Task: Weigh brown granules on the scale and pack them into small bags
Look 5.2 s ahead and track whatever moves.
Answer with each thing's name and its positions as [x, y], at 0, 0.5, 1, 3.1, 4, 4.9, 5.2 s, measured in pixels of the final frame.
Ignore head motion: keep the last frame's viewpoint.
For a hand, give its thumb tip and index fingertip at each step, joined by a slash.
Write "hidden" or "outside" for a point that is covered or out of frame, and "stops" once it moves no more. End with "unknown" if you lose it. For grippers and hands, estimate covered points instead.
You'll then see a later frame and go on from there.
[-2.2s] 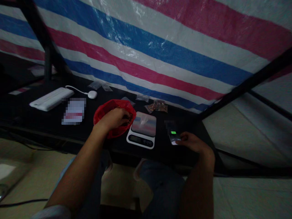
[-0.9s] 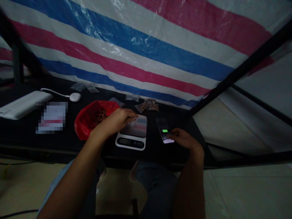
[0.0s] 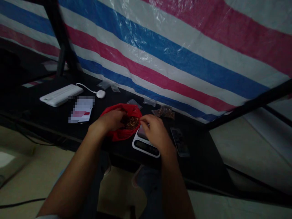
right hand: [144, 122]/[140, 122] [131, 121]/[128, 125] [153, 122]/[151, 122] [132, 125]/[129, 125] [150, 122]/[148, 121] [154, 125]/[152, 125] [155, 122]/[153, 125]

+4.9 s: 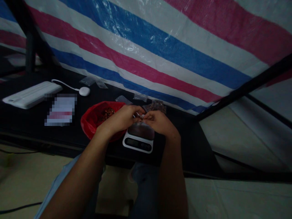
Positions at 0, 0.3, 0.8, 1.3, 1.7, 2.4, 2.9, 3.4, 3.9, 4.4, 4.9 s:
small clear plastic weighing cup: [141, 120] [141, 121] [139, 118] [140, 121] [140, 121] [140, 121] [144, 118] [145, 114] [140, 108] [147, 120] [140, 120]
small clear zip bag: [141, 97] [141, 97] [141, 97] [141, 97] [139, 95] [129, 110] [131, 118] [133, 116] [130, 112] [128, 105] [130, 104]
left hand: [139, 119]/[146, 116] [139, 119]/[147, 115] [139, 119]/[143, 110] [134, 112]/[137, 105] [132, 108]/[134, 105] [135, 116]/[135, 102] [135, 124]/[134, 117] [140, 121]/[138, 114] [137, 119]/[137, 109] [135, 108]/[131, 104] [132, 112]/[129, 100]
right hand: [144, 121]/[142, 121] [145, 118]/[143, 120] [162, 109]/[158, 107] [145, 98]/[146, 101] [144, 97]/[144, 98] [131, 106]/[129, 108] [140, 123]/[140, 116] [140, 118]/[136, 110] [141, 111]/[131, 104] [142, 123]/[142, 113] [140, 104]/[138, 106]

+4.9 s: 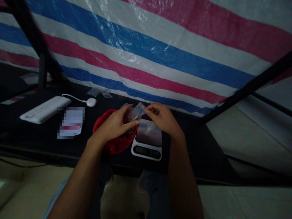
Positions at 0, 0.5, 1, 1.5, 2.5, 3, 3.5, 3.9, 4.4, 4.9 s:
small clear zip bag: [136, 112] [146, 110] stops
left hand: [139, 120]/[135, 108] [122, 132]/[126, 126] [120, 132]/[126, 129] [120, 129]/[123, 130] [117, 124]/[123, 124] [117, 127]/[122, 122] [117, 125]/[122, 125] [119, 126]/[126, 125] [121, 126]/[126, 125] [122, 125]/[127, 126]
right hand: [146, 111]/[144, 113] [150, 107]/[149, 105] [126, 129]/[123, 129] [128, 128]/[124, 128] [144, 118]/[138, 120] [123, 126]/[121, 122] [125, 125]/[122, 126] [133, 123]/[130, 125] [153, 126]/[152, 128] [150, 122]/[146, 118]

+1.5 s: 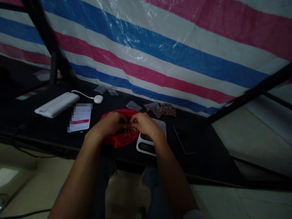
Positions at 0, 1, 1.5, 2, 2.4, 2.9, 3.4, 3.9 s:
left hand: [125, 126]/[128, 127] [122, 120]/[128, 121] [122, 124]/[127, 119] [123, 122]/[128, 122] [125, 122]/[131, 122] [126, 123]/[132, 122] [127, 122]/[132, 123] [128, 109]/[131, 106]
right hand: [133, 125]/[130, 125] [150, 115]/[143, 117] [128, 123]/[127, 119] [131, 122]/[127, 123] [138, 120]/[136, 122] [158, 124]/[157, 126] [156, 120]/[151, 116] [152, 113]/[144, 112]

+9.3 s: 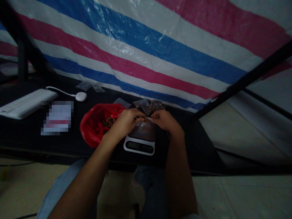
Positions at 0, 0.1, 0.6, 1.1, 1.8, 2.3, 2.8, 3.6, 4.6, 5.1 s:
left hand: [144, 118]/[147, 118] [145, 118]/[148, 118] [142, 118]/[148, 116] [138, 118]/[142, 114] [143, 118]/[146, 118] [143, 119]/[146, 116] [141, 131]/[143, 131] [145, 121]/[147, 119] [144, 103]/[149, 96] [150, 100]/[147, 98]
right hand: [153, 120]/[150, 119] [152, 121]/[149, 120] [148, 117]/[145, 115] [149, 130]/[148, 131] [159, 122]/[155, 119] [157, 124]/[155, 125] [155, 120]/[152, 121] [146, 117]/[143, 120] [161, 108]/[158, 108] [156, 118]/[154, 112]

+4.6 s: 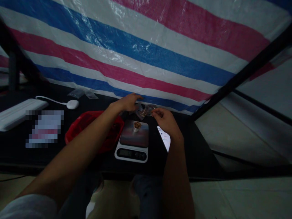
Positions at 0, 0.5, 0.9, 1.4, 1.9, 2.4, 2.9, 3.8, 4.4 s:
small clear plastic weighing cup: [137, 127] [137, 127] [140, 125] [140, 122] [134, 121] [139, 118] hidden hidden hidden
small clear zip bag: [137, 107] [134, 106] [121, 123] [128, 127] [125, 124] [123, 123] [123, 123] [124, 125] [121, 121]
left hand: [136, 109]/[142, 101] [142, 105]/[140, 103] [127, 128]/[126, 121] [131, 134]/[131, 114] [131, 132]/[129, 109] [130, 129]/[126, 109] [131, 125]/[125, 106] [122, 117]/[122, 119] [118, 112]/[120, 114]
right hand: [153, 113]/[150, 113] [148, 123]/[146, 117] [136, 132]/[135, 126] [138, 127]/[135, 119] [135, 126]/[126, 116] [140, 125]/[135, 116] [129, 125]/[127, 125] [130, 120]/[128, 123] [128, 117]/[127, 121]

